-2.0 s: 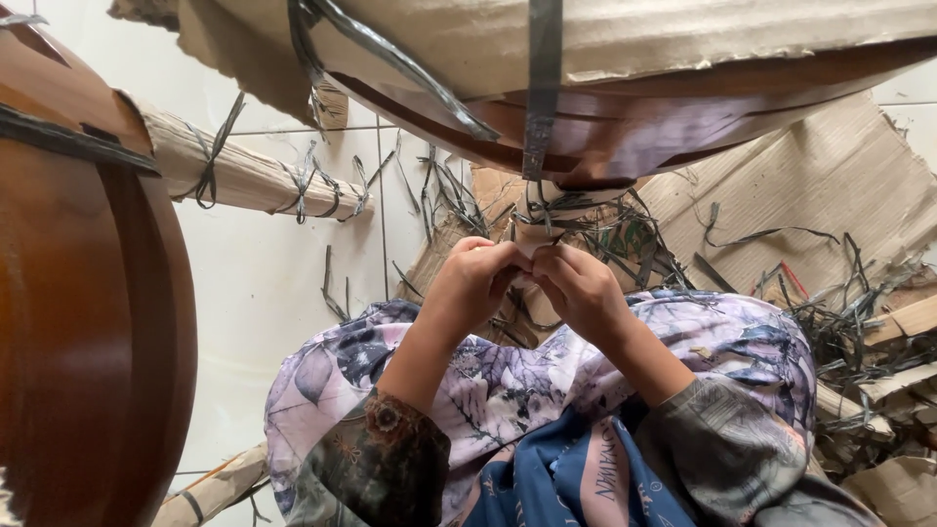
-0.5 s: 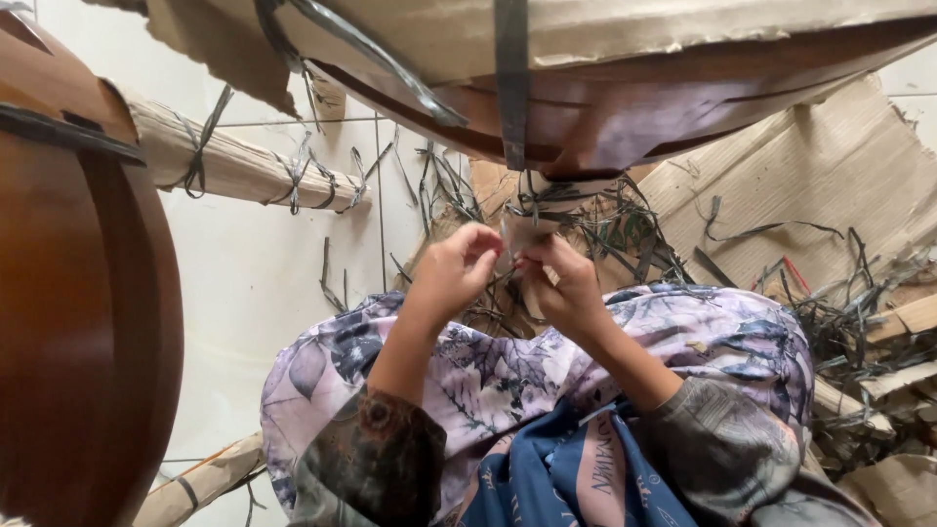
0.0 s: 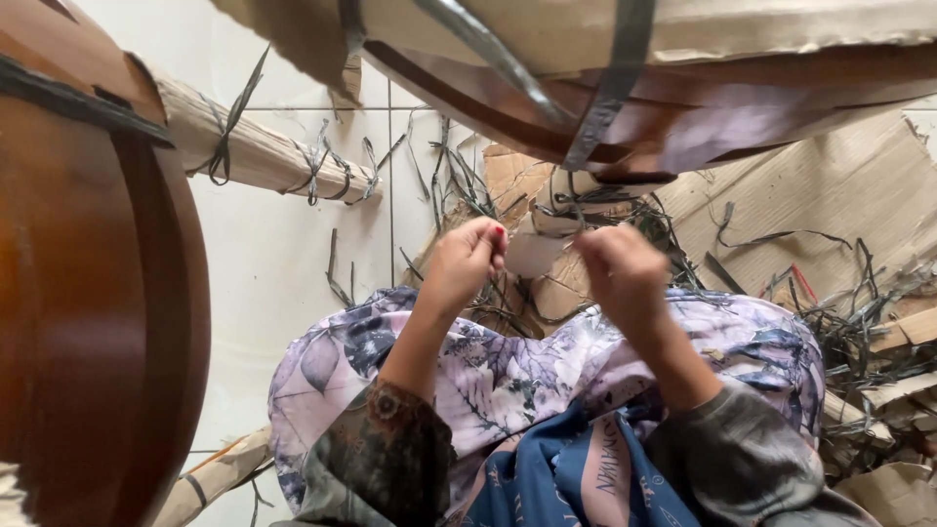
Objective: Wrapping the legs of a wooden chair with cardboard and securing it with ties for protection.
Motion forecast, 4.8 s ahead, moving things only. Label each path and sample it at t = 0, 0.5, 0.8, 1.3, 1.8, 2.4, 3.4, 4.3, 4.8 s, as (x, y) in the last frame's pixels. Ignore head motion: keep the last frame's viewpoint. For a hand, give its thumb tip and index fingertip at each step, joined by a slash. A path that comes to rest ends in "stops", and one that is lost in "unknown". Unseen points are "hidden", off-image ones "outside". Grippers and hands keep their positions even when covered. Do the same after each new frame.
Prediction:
left hand: (504, 234)/(513, 261) (479, 200)/(497, 215) (481, 185)/(497, 212) (536, 236)/(532, 228) (539, 236)/(539, 228) (540, 243)/(537, 229) (537, 240)/(539, 242) (533, 251)/(537, 242) (520, 232)/(520, 228)
right hand: (571, 247)/(571, 245) (550, 263)/(550, 263) (547, 259)/(548, 262) (547, 264)/(547, 264) (540, 283)/(546, 284) (537, 264)/(546, 262) (540, 245)/(542, 240) (545, 243)/(565, 242) (552, 264)/(553, 263)

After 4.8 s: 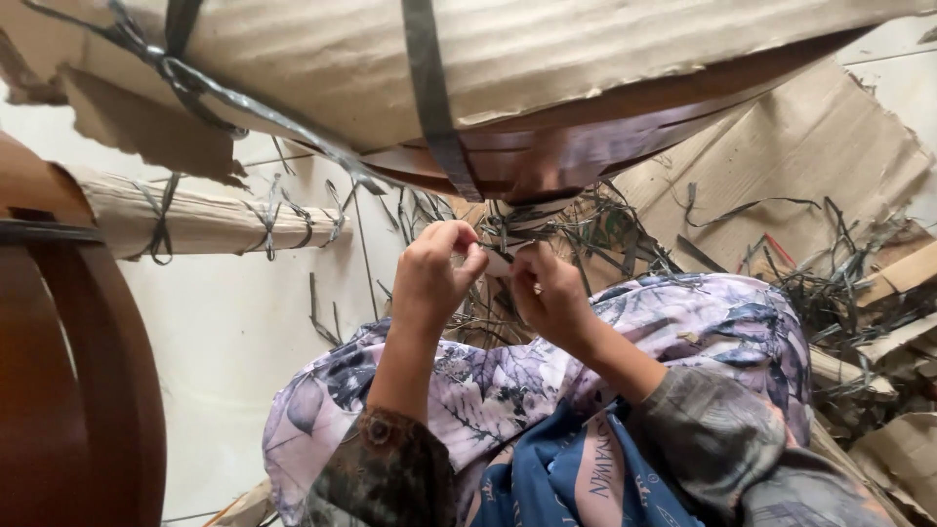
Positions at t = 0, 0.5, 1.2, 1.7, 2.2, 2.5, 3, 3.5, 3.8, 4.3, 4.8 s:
black plastic tie: (753, 203) (753, 203) (753, 203) (747, 189) (725, 274) (637, 237) (524, 223) (502, 234) (516, 265) (505, 279) (505, 279)
left hand: (476, 249)/(475, 245) (503, 323)/(488, 296) (728, 277)/(733, 271) (715, 240)/(705, 219) (771, 321)/(771, 319) (601, 332)/(617, 334) (458, 238)/(454, 189) (462, 246)/(464, 244) (484, 280)/(485, 276) (503, 274)/(501, 268) (496, 281)/(493, 275)
right hand: (515, 273)/(515, 273) (634, 320)/(629, 293) (785, 323)/(782, 312) (784, 287)/(776, 280) (760, 302)/(758, 276) (688, 279)/(691, 256) (553, 208)/(547, 205) (533, 228)/(536, 233) (543, 252)/(542, 250) (504, 297)/(505, 294) (508, 275)/(504, 278)

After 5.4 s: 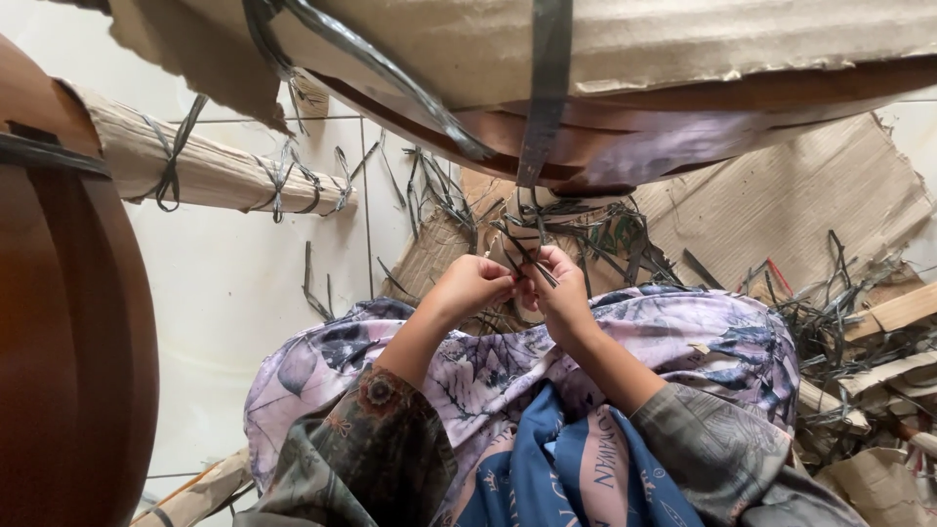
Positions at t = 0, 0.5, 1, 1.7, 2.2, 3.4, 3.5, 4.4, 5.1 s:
black plastic tie: (514, 272) (497, 261) (501, 248) (505, 262) (502, 271) (512, 259) stops
left hand: (516, 283)/(518, 284) (483, 244)/(492, 253) (462, 212)/(466, 219) (495, 249)/(501, 250) (500, 261)/(501, 251) (504, 256)/(506, 254) (505, 254)/(505, 254) (501, 263)/(505, 254) (495, 246)/(493, 242)
right hand: (520, 265)/(523, 259) (502, 280)/(508, 294) (526, 273)/(545, 293) (500, 292)/(504, 290) (491, 294)/(492, 303) (500, 260)/(503, 264) (502, 261)/(503, 261) (514, 260)/(513, 252) (531, 262)/(538, 250)

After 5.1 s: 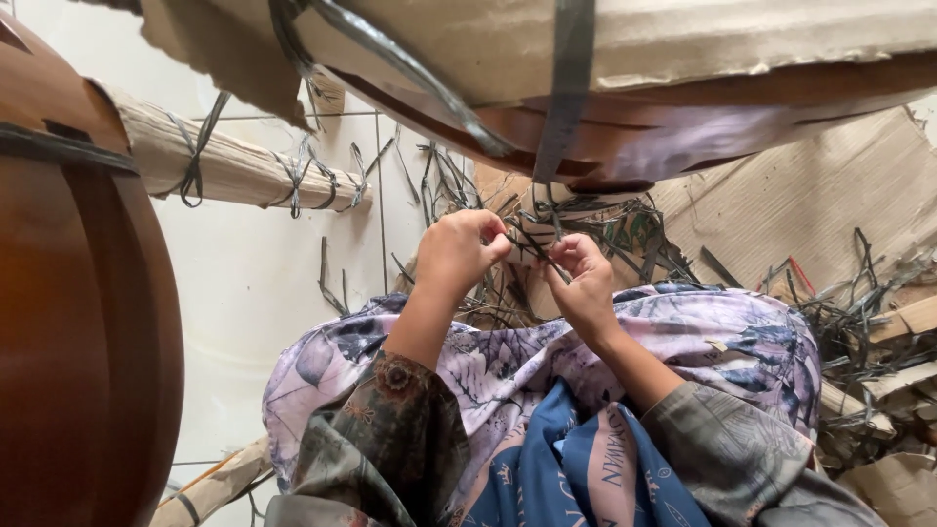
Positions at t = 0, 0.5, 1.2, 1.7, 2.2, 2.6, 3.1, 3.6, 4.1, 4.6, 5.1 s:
wooden chair with cardboard-covered seat: (593, 73) (593, 73) (593, 73) (593, 73) (593, 73) (593, 73) (593, 73) (593, 73) (593, 73) outside outside
long folded cardboard strip: (903, 381) (903, 381) (903, 381) (903, 381) (903, 381) (907, 354) outside (904, 237) (687, 226) (704, 256) (704, 256)
left hand: (506, 243)/(504, 239) (503, 312)/(503, 302) (746, 404)/(757, 388) (928, 498)/(930, 498) (871, 440)/(890, 401) (818, 435)/(841, 402) (928, 420)/(914, 366) (835, 372)/(835, 294) (573, 298)/(574, 271) (569, 229)/(545, 211) (581, 251)/(549, 195)
right hand: (542, 259)/(549, 247) (621, 321)/(619, 299) (838, 507)/(843, 489) (879, 510)/(876, 494) outside (848, 387)/(886, 370) (884, 416)/(916, 399) (842, 374)/(865, 354) (624, 302)/(632, 258) (920, 219)/(819, 114) outside/(857, 99)

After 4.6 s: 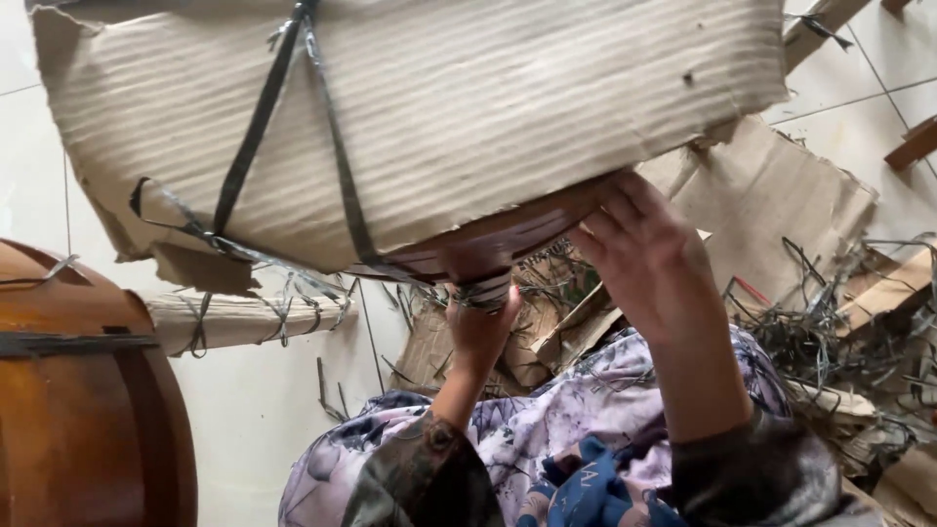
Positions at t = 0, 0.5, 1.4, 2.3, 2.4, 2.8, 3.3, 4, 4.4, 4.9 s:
wooden chair with cardboard-covered seat: (425, 139) (468, 124) (500, 76) (452, 125) (434, 134) (415, 124) (504, 95) (485, 95) (422, 149) (422, 155)
left hand: (514, 297)/(488, 287) (519, 313)/(478, 275) (396, 287)/(372, 247) (436, 296)/(340, 268) (451, 301)/(345, 280) (411, 305)/(318, 277) (395, 308)/(295, 272) (350, 263)/(270, 207) (376, 264)/(323, 224) (520, 359)/(474, 297)
right hand: (666, 242)/(604, 184) (680, 183)/(581, 184) (434, 298)/(457, 223) (587, 241)/(586, 240) (567, 265)/(578, 247) (548, 270)/(561, 243) (551, 292)/(571, 270) (516, 299)/(541, 285) (484, 320)/(508, 306) (492, 326)/(496, 306)

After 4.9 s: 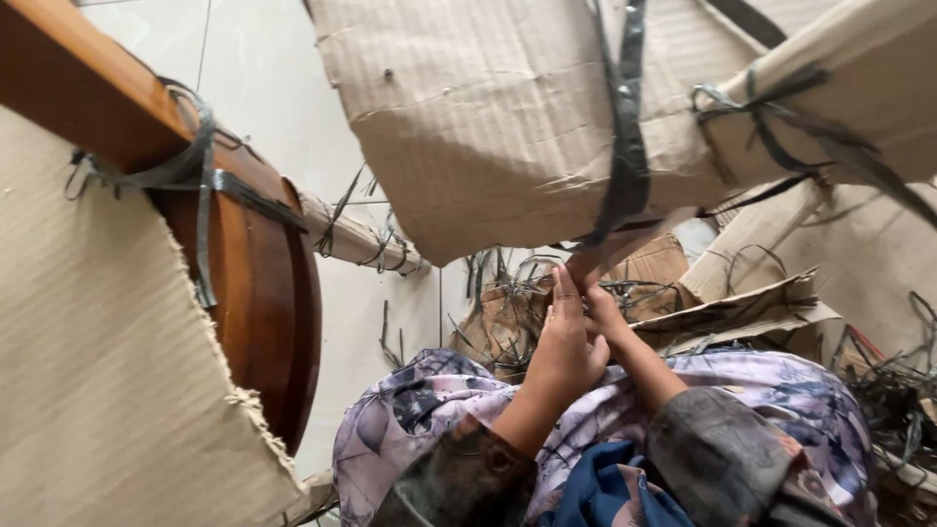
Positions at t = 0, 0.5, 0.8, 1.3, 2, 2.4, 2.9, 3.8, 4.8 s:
wooden chair with cardboard-covered seat: (556, 110) (554, 99) (572, 106) (607, 106) (668, 128) stops
long folded cardboard strip: (725, 319) (725, 319) (725, 319) (725, 319) (725, 319) (720, 316) (686, 330) (627, 307) (608, 287)
left hand: (591, 336)/(560, 265) (587, 332)/(548, 274) (588, 307)/(546, 254) (588, 290)/(557, 261) (563, 365)/(556, 313) (583, 363)/(589, 330) (611, 364)/(629, 314) (621, 304)/(611, 295) (591, 276)/(545, 231)
right hand: (561, 303)/(567, 285) (549, 306)/(550, 289) (618, 275)/(618, 252) (752, 203)/(770, 173) (697, 327)/(701, 303) (629, 322)/(618, 304) (660, 313)/(669, 279) (614, 313)/(618, 295) (693, 282)/(655, 288)

